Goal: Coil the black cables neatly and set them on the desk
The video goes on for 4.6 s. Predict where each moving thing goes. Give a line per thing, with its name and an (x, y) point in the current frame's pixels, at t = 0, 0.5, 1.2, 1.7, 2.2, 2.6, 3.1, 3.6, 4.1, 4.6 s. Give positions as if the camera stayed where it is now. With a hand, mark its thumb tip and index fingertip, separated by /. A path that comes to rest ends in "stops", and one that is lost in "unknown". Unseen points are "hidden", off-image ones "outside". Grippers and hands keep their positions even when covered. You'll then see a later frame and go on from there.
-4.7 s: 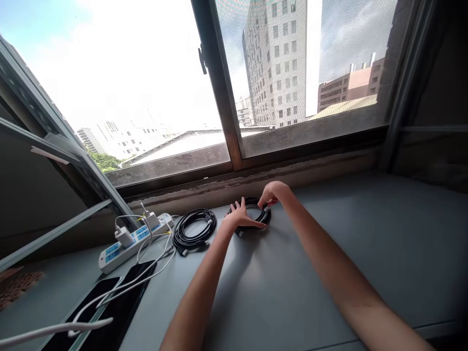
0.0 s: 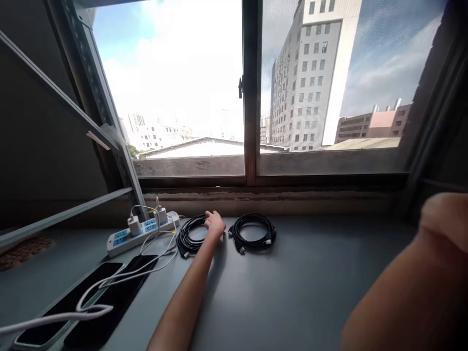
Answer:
black cable: (197, 233) (209, 222) (246, 185) (251, 180) (243, 168) (237, 172) (234, 185) (244, 184) (248, 193) (241, 201)

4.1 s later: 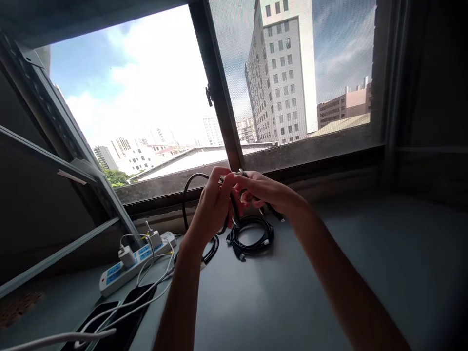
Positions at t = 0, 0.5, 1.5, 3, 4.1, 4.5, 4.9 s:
black cable: (225, 202) (215, 213) (244, 186) (233, 195) (217, 188) (220, 193) (226, 194)
left hand: (238, 176)/(237, 183) (255, 184)/(256, 203) (208, 170)/(223, 171) (220, 178)/(223, 188) (197, 180)/(190, 202) (197, 185)/(198, 204) (207, 183)/(203, 202)

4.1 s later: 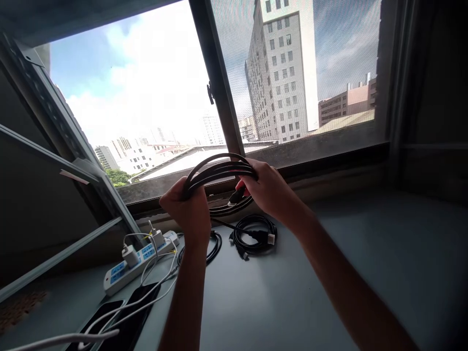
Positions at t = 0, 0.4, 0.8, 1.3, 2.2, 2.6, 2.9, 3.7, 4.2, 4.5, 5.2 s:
black cable: (221, 187) (224, 192) (230, 193) (232, 188) (224, 200) (225, 201) (227, 203) (230, 210) (232, 209) (246, 197) (255, 232)
left hand: (200, 179)/(194, 201) (200, 184)/(202, 203) (211, 182)/(207, 201) (217, 187)/(209, 208) (206, 183)/(202, 198) (209, 183)/(206, 197) (215, 185)/(208, 199) (226, 178)/(219, 193) (220, 177)/(210, 193) (237, 186)/(226, 177) (241, 232)/(239, 222)
right hand: (239, 174)/(234, 180) (232, 179)/(232, 194) (249, 182)/(247, 193) (246, 170)/(244, 189) (221, 187)/(216, 171) (222, 182)/(214, 172) (225, 180)/(216, 180) (227, 191)/(217, 182) (245, 179)/(221, 166) (258, 185)/(249, 169) (258, 218)/(260, 215)

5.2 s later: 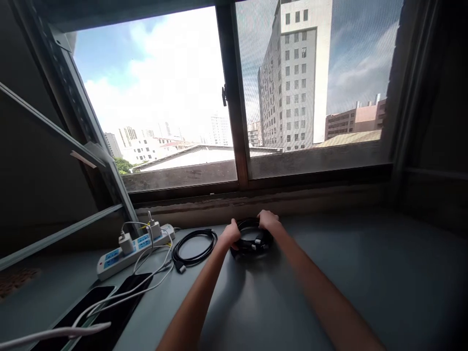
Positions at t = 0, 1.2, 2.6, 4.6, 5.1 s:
left hand: (237, 234)/(236, 224) (226, 341)/(234, 338) (212, 328)/(213, 330) unknown
right hand: (256, 221)/(258, 219) (262, 222)/(263, 221) (276, 257)/(273, 257) (264, 278)/(255, 281) (266, 256)/(263, 261)

